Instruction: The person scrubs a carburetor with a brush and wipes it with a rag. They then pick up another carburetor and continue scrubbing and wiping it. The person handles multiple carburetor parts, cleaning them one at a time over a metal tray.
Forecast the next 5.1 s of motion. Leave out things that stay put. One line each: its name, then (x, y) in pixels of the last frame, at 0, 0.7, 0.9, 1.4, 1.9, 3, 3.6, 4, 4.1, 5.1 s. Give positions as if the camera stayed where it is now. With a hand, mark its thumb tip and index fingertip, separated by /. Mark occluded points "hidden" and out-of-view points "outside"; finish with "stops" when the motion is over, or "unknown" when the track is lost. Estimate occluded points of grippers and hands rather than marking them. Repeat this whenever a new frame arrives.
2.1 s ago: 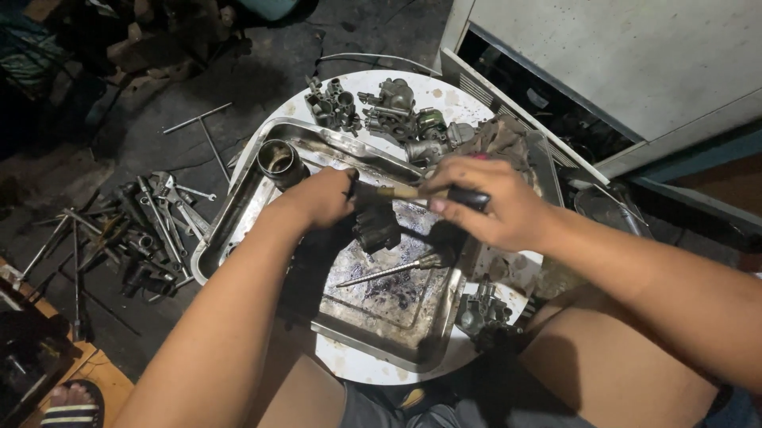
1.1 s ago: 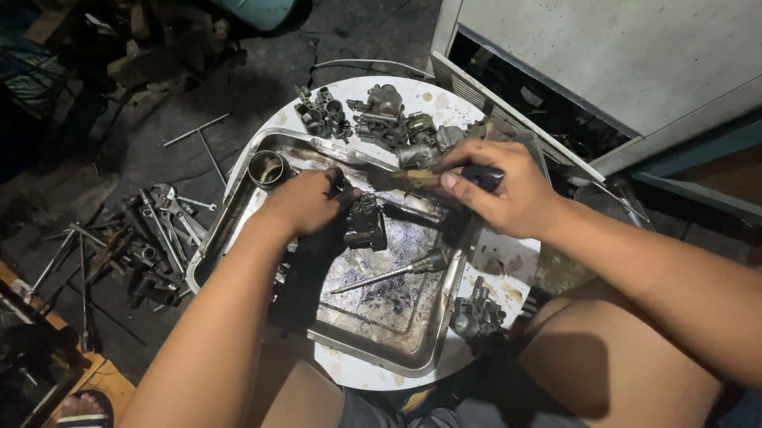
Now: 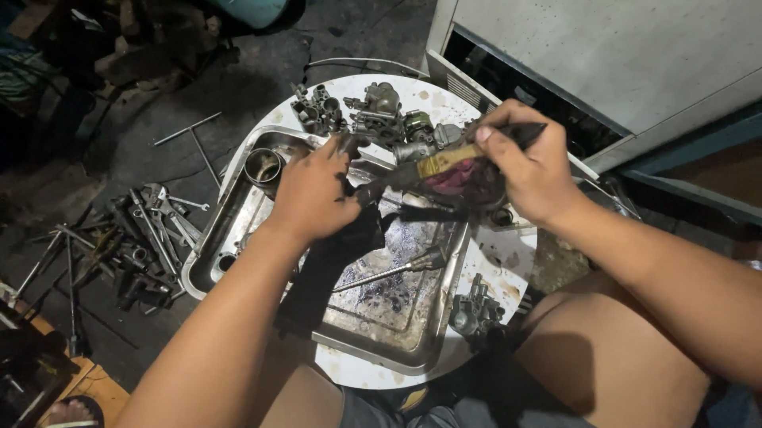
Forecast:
flat cleaning brush: (450, 159) (423, 200) (423, 199) (406, 221) (402, 206) (434, 205) (416, 225) (413, 237) (404, 242) (425, 204)
left hand: (355, 201)/(350, 166) (337, 226)/(346, 194) (339, 223)/(348, 193) (358, 210)/(356, 190) (358, 206)/(356, 184) (330, 209)/(331, 187) (322, 204)/(324, 184) (327, 202)/(327, 181) stops
right hand: (475, 134)/(469, 140) (439, 186)/(439, 189) (440, 184)/(439, 188) (426, 207)/(419, 200) (423, 204)/(418, 197) (446, 194)/(438, 197) (412, 227)/(407, 219) (404, 240)/(403, 237) (409, 232)/(406, 228) (426, 197)/(424, 191)

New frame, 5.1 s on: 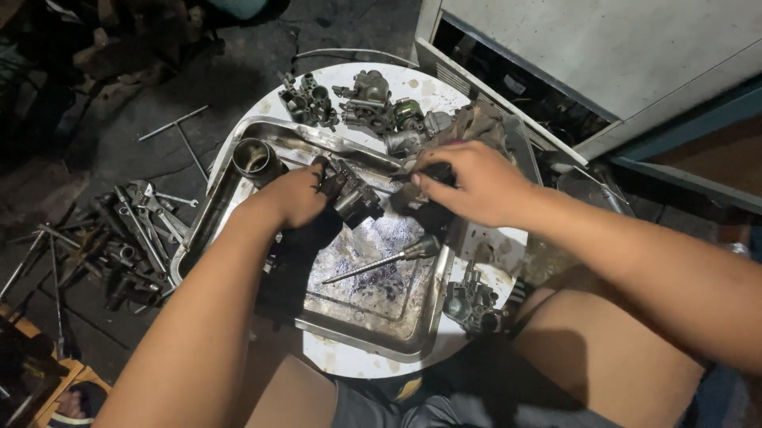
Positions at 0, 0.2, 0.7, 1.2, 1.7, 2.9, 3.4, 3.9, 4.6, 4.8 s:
flat cleaning brush: (419, 188) (412, 209) (399, 225) (414, 209) stops
dark greasy carburetor: (348, 194) (346, 192) (348, 193) (354, 192) (466, 247) (516, 240) (509, 237) (496, 239) (493, 238) (485, 235)
left hand: (321, 188)/(318, 174) (308, 196)/(310, 175) (334, 220)/(320, 180) (342, 211)/(342, 167) (442, 280)/(478, 234) (506, 269)/(518, 262) (507, 258)/(514, 251) (463, 217)/(486, 204) (400, 240)/(418, 212) (387, 239)/(407, 218)
right hand: (420, 181)/(417, 176) (433, 201)/(422, 191) (433, 234)/(411, 215) (443, 204)/(427, 182) (516, 164)/(500, 141) (538, 270)/(524, 223) (520, 259)/(523, 216) (518, 265)/(517, 215) (523, 278)/(511, 232) (511, 273)/(504, 231)

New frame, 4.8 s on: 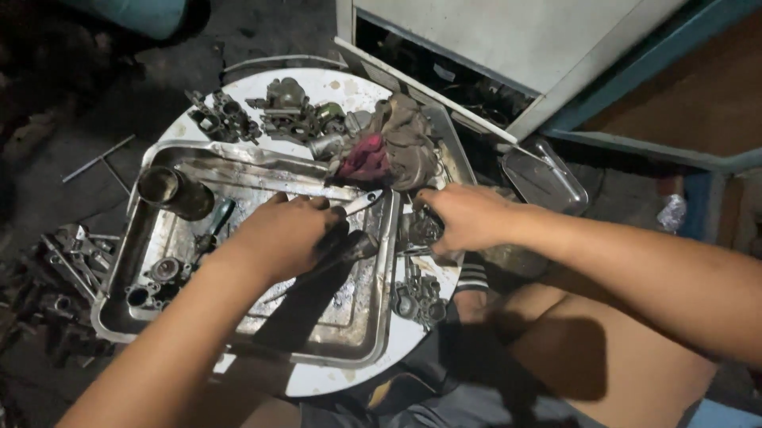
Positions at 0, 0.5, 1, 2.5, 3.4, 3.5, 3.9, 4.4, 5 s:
carburetor with green collar: (332, 128) (332, 128) (332, 128) (334, 125) (340, 108) (342, 95) (305, 103) (257, 204) (266, 193)
grey metal carburetor body: (285, 109) (285, 109) (285, 109) (285, 109) (288, 92) (289, 90) (254, 95) stops
left hand: (310, 247)/(331, 222) (316, 255)/(334, 232) (326, 260)/(336, 239) (280, 254)/(299, 226) (281, 121)/(285, 81) (284, 123)/(285, 84) (288, 181)/(230, 97) (248, 191)/(234, 214) (278, 182)/(257, 170)
right hand: (438, 261)/(429, 220) (440, 257)/(417, 213) (416, 224)/(415, 196) (332, 144)/(351, 107) (355, 119)/(356, 91) (352, 111)/(348, 90) (309, 114)/(297, 81) (269, 247)/(275, 191) (288, 236)/(272, 123)

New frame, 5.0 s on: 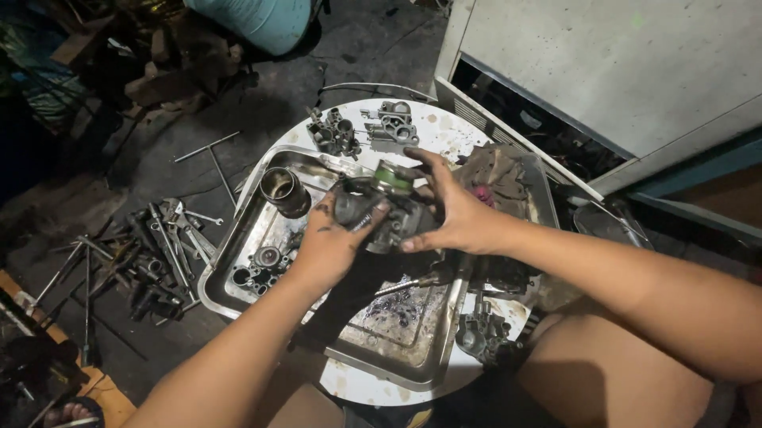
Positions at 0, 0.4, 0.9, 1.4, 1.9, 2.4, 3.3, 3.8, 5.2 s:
carburetor with green collar: (383, 210) (402, 207) (398, 208) (410, 202) (418, 208) (426, 219) (445, 231) (437, 242) (422, 244)
left hand: (403, 204)/(378, 189) (408, 223)/(393, 186) (399, 236)/(389, 179) (349, 233)/(351, 200) (367, 199)/(368, 205) (372, 215)/(375, 224) (369, 257)/(375, 215) (380, 261)/(389, 233) (336, 272)/(365, 250)
right hand: (402, 254)/(404, 152) (408, 246)/(408, 173) (422, 228)/(409, 176) (413, 209)/(409, 175) (427, 215)/(418, 182) (449, 232)/(428, 194) (469, 258)/(450, 200) (464, 265)/(439, 217) (448, 264)/(417, 215)

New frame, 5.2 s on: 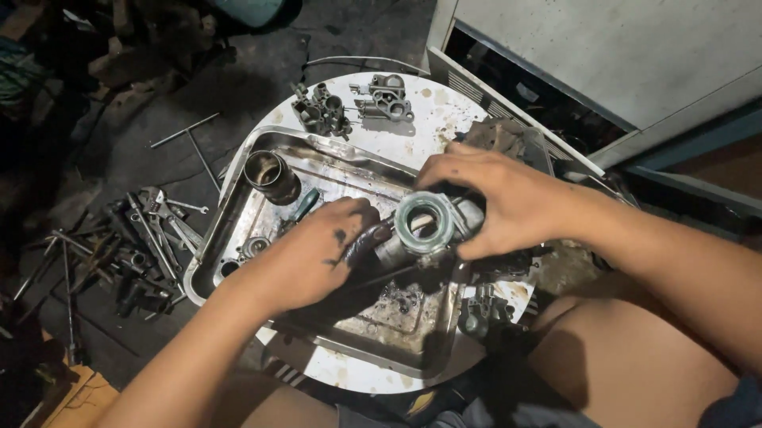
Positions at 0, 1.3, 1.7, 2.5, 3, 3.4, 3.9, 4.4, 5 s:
carburetor with green collar: (426, 229) (448, 226) (447, 234) (462, 217) (467, 217) (464, 216) (470, 216) (459, 220) (435, 211)
left hand: (335, 263)/(364, 237) (364, 264)/(381, 230) (382, 242)/(386, 227) (388, 208)/(385, 191) (393, 233)/(399, 229) (386, 239)/(382, 231) (389, 243)/(388, 226) (377, 245)/(368, 212) (275, 324)/(265, 305)
right hand: (456, 251)/(421, 199) (465, 267)/(442, 200) (463, 276)/(439, 204) (477, 267)/(448, 201) (458, 252)/(450, 191) (453, 219)/(455, 190) (455, 208)/(455, 195) (448, 232)/(447, 191) (446, 250)/(448, 185)

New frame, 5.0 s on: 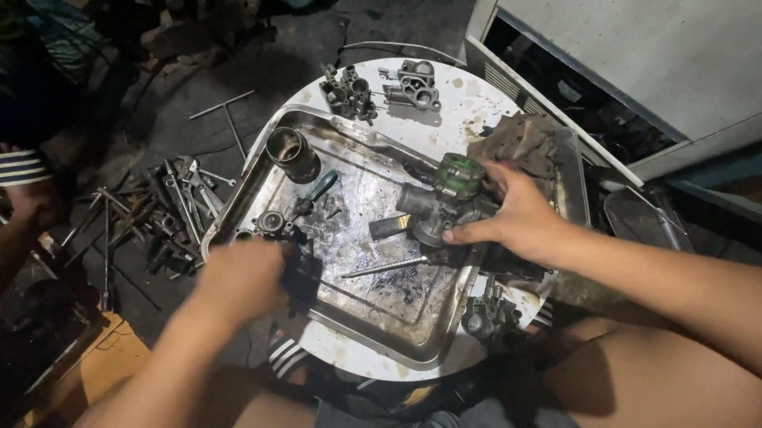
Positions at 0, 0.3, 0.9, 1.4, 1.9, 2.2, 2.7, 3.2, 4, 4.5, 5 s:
carburetor with green collar: (446, 202) (444, 208) (445, 200) (433, 211) (420, 214) (421, 213) (445, 205) (436, 193) stops
thin black rubber hose: hidden (299, 251) (355, 253) (389, 240) (413, 246) (416, 244) (421, 239) (428, 235) (435, 232) (434, 230) (432, 226)
left hand: (279, 296)/(272, 277) (281, 282)/(288, 288) (342, 249)/(355, 254) (391, 236)/(396, 231) (424, 263)/(425, 254) (424, 257)/(426, 254) (432, 253)/(430, 238) (423, 247)/(434, 243) (421, 246)/(422, 252) (426, 252)/(441, 237) (424, 252)/(425, 261)
right hand: (453, 242)/(463, 177) (450, 246)/(455, 183) (462, 236)/(471, 174) (442, 252)/(442, 192) (429, 259)/(428, 199) (426, 259)/(425, 194) (448, 198)/(448, 159) (451, 249)/(460, 226) (449, 257)/(451, 239) (447, 246)/(453, 231) (448, 235)/(452, 218)

